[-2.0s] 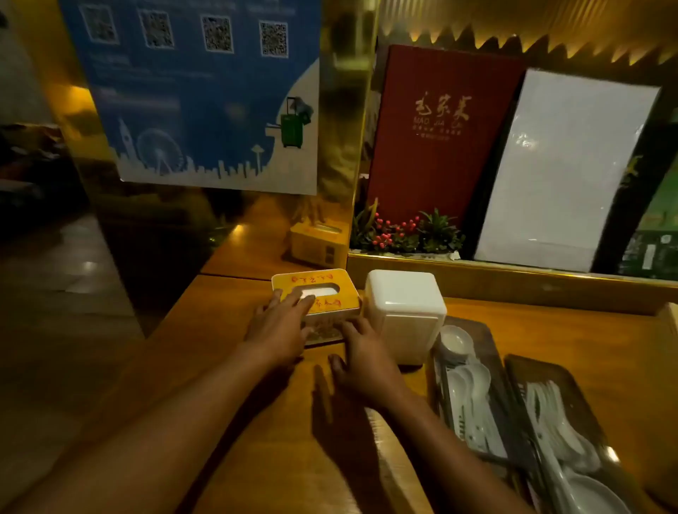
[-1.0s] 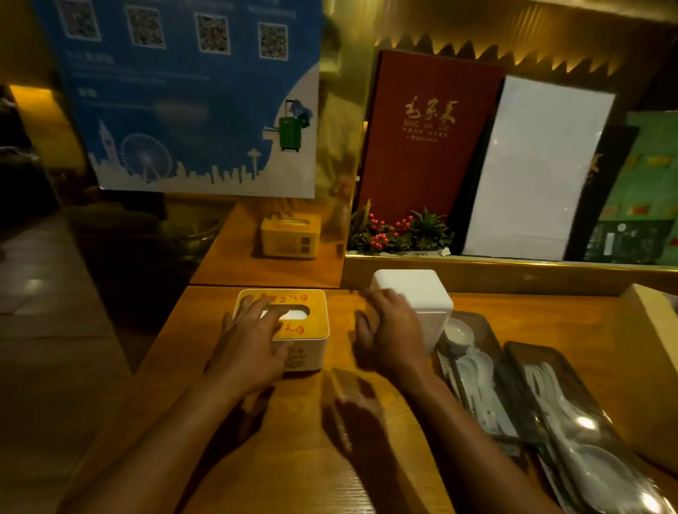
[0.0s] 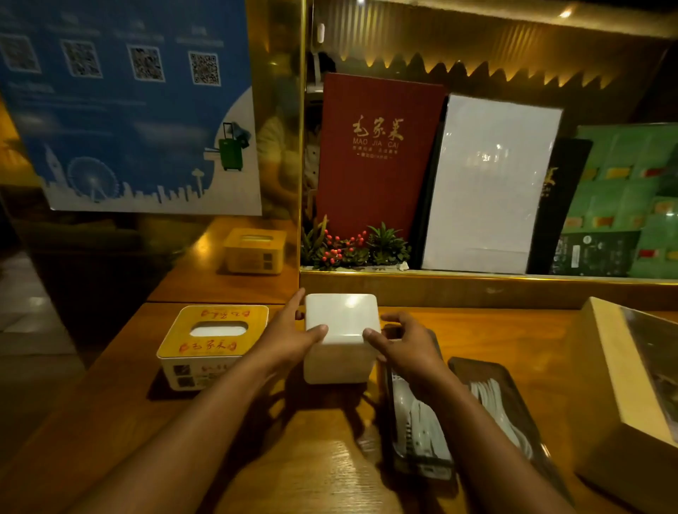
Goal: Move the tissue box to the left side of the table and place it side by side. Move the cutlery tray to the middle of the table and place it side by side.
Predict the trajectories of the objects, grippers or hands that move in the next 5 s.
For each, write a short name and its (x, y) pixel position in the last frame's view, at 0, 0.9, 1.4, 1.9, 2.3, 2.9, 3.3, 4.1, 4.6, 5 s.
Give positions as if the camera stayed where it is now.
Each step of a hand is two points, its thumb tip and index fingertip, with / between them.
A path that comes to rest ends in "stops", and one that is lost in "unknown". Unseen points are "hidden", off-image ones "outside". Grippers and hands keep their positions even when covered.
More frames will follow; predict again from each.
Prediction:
white tissue box with yellow lid: (341, 336) (330, 356) (328, 352) (330, 360) (331, 364) (335, 372) (321, 360) stops
gray cutlery tray with white spoons: (420, 408) (420, 408) (420, 408) (420, 408) (420, 408) (420, 408) (412, 392) (407, 380) stops
gray cutlery tray with white spoons: (504, 424) (504, 424) (504, 424) (504, 424) (504, 424) (504, 424) (504, 424) (520, 443) (499, 386) (489, 379)
left hand: (325, 324)/(300, 285) (315, 395)/(312, 367) (289, 356)/(293, 336) (305, 380)/(309, 333) (315, 390)/(313, 365) (321, 402)/(317, 374) (398, 445)/(399, 397) (512, 466)/(500, 443) (530, 460)/(493, 402) (520, 442)/(484, 386)
right hand: (367, 329)/(382, 314) (356, 383)/(362, 361) (297, 385)/(328, 362) (344, 395)/(352, 382) (368, 389)/(352, 346) (373, 409)/(382, 352) (430, 457)/(423, 389) outside/(506, 428) (509, 451)/(498, 393) (503, 442)/(496, 382)

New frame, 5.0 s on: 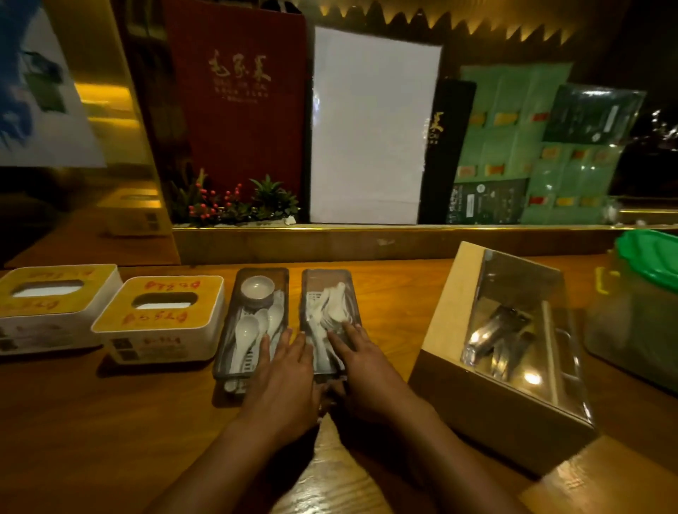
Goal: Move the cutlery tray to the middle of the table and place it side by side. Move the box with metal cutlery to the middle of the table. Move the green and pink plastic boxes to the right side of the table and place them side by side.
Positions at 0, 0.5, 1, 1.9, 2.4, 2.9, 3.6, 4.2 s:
tan cutlery box with clear lid: (506, 348) (489, 343) (469, 335) (441, 321) (436, 326) (424, 324) (396, 296) (396, 296)
plastic box with green lid: (639, 305) (639, 305) (639, 305) (639, 305) (639, 305) (639, 305) outside outside
left hand: (333, 374)/(315, 326) (522, 412)/(492, 346) (597, 395)/(461, 327) (455, 352)/(399, 274) (434, 354)/(390, 275) (459, 349)/(419, 273) outside outside/(661, 255)
right hand: (326, 376)/(332, 322) (511, 324)/(512, 298) (575, 330)/(559, 301) (544, 334)/(557, 294) (532, 343)/(554, 300) (600, 341)/(603, 305) outside outside

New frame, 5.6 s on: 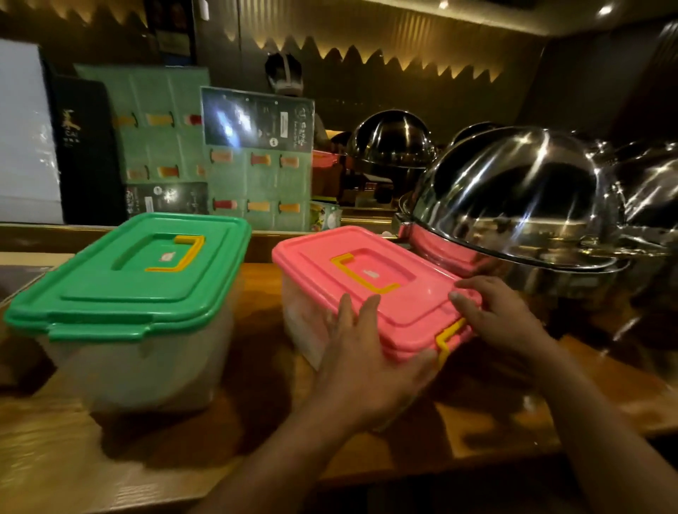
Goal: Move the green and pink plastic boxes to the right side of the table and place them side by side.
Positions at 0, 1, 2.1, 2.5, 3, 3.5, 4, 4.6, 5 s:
plastic box with green lid: (143, 302) (143, 302) (143, 302) (143, 302) (166, 301) (206, 294) (238, 285) (243, 281) (245, 282)
plastic box with pink lid: (371, 302) (349, 294) (351, 276) (351, 272) (355, 263) stops
left hand: (433, 351)/(373, 288) (339, 294)/(306, 263) (341, 267)/(308, 242) (330, 261)/(299, 233) (96, 298)/(98, 255) (131, 302)/(139, 253) (189, 284)/(176, 243) stops
right hand: (450, 297)/(453, 289) (399, 318)/(424, 286) (391, 286)/(412, 263) (388, 290)/(404, 267) (134, 339)/(187, 295) (203, 307)/(238, 284) (246, 288)/(274, 264) (249, 291)/(275, 268) (250, 292)/(276, 270)

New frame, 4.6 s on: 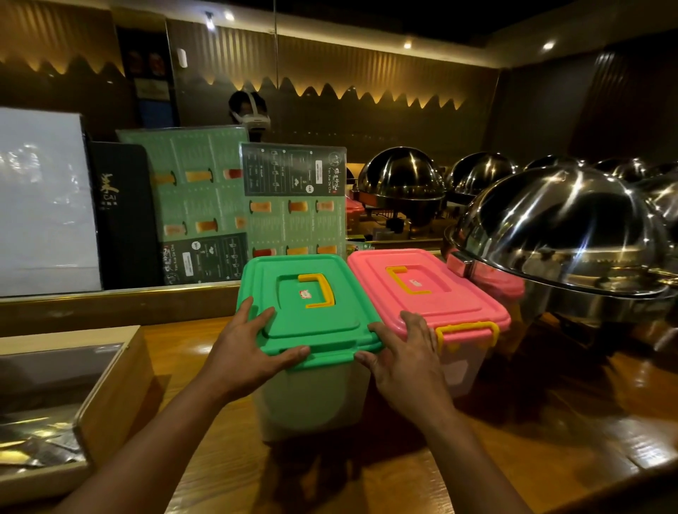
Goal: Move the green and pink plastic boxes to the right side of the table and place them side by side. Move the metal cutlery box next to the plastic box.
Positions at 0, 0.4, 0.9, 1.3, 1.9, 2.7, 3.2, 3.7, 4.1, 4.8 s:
tan cutlery box with clear lid: (61, 408) (61, 408) (61, 408) (61, 408) outside (137, 395) (155, 387) (164, 385) (142, 384) (144, 385)
left hand: (307, 352)/(269, 304) (306, 351)/(269, 306) (231, 369)/(220, 320) outside outside (16, 441)/(26, 366) (40, 437)/(46, 364) (34, 436)/(44, 363) outside outside
right hand: (360, 352)/(373, 324) (362, 353)/(374, 325) (298, 359)/(304, 334) (45, 431)/(83, 374) (60, 431)/(88, 380) (202, 408)/(223, 380) (219, 395)/(241, 374) (205, 404)/(237, 379) outside/(7, 395) outside

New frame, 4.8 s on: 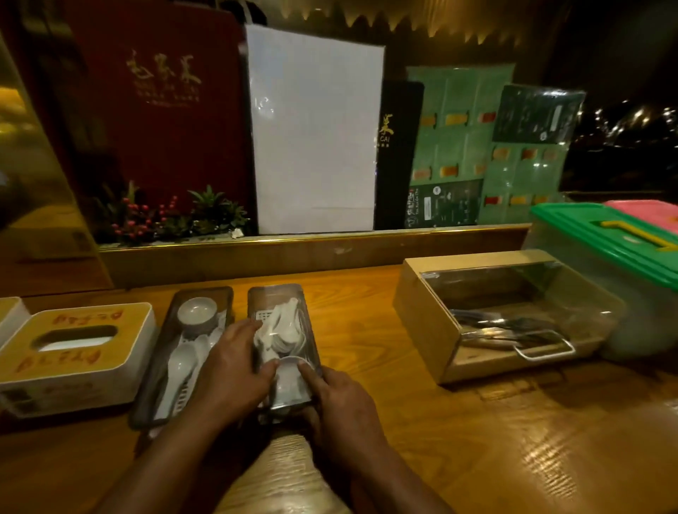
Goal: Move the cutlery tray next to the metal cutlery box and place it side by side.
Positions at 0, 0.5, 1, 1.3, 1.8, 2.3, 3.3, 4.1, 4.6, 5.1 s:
gray cutlery tray with white spoons: (184, 358) (184, 358) (184, 358) (184, 358) (184, 358) (184, 358) (288, 368) (335, 353) stops
gray cutlery tray with white spoons: (283, 348) (354, 349) (391, 344) (399, 346) stops
left hand: (277, 360)/(261, 321) (357, 351)/(330, 314) (394, 348)/(372, 313) (401, 348)/(380, 314) (401, 346)/(380, 314) (314, 350)/(304, 320) (259, 375)/(238, 333) (331, 361)/(313, 311) (334, 362)/(315, 312) (319, 354)/(293, 309)
right hand: (298, 409)/(300, 358) (392, 404)/(391, 368) (431, 397)/(432, 372) (438, 397)/(439, 372) (443, 398)/(445, 368) (309, 425)/(304, 398) (322, 444)/(321, 380) (356, 441)/(363, 379) (361, 449)/(367, 381) (328, 423)/(348, 363)

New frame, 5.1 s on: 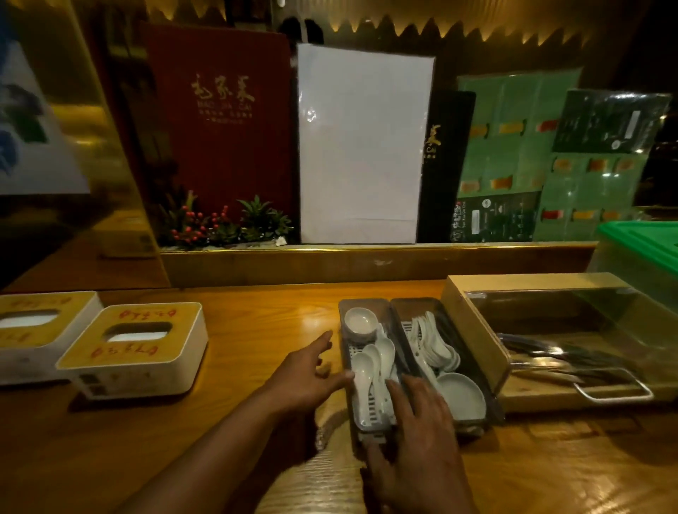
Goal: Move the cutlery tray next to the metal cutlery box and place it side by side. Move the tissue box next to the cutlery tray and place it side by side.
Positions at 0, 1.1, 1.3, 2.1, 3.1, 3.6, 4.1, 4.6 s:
white tissue box with yellow lid: (34, 334) (34, 334) (34, 334) (34, 334) (34, 334) (32, 333) (100, 333) (191, 334)
white tissue box with yellow lid: (138, 349) (218, 348) (255, 344) (298, 329) (288, 327) stops
left hand: (355, 369)/(332, 321) (186, 378)/(176, 319) (229, 372)/(218, 313) (271, 356)/(266, 300) (226, 360)/(212, 296) (25, 334)/(21, 303) (64, 355)/(62, 306) (162, 356)/(154, 302)
right hand: (361, 443)/(384, 382) (242, 367)/(257, 331) (280, 359)/(296, 329) (323, 346)/(340, 319) (277, 337)/(289, 312) (45, 363)/(67, 315) (103, 350)/(122, 316) (206, 365)/(219, 340)

